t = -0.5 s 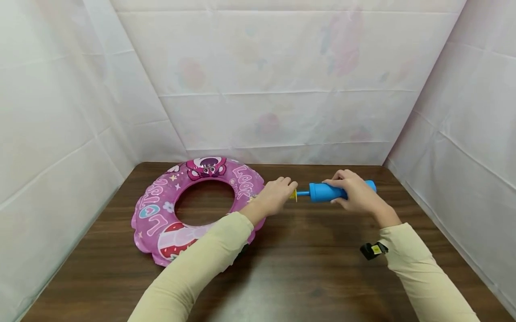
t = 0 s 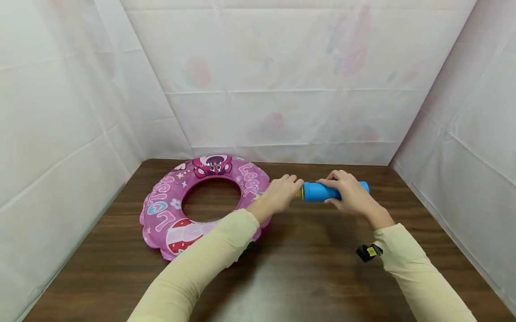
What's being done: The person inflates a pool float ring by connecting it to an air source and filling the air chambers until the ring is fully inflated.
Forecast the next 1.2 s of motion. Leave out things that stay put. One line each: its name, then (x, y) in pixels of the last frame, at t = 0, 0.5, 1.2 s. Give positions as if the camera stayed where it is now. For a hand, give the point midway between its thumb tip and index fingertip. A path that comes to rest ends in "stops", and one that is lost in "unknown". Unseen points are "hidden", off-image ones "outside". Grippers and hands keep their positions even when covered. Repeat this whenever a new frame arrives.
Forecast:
blue hand air pump with yellow nozzle: (314, 191) (336, 194) (362, 199)
right hand: (315, 192) (339, 194) (364, 200)

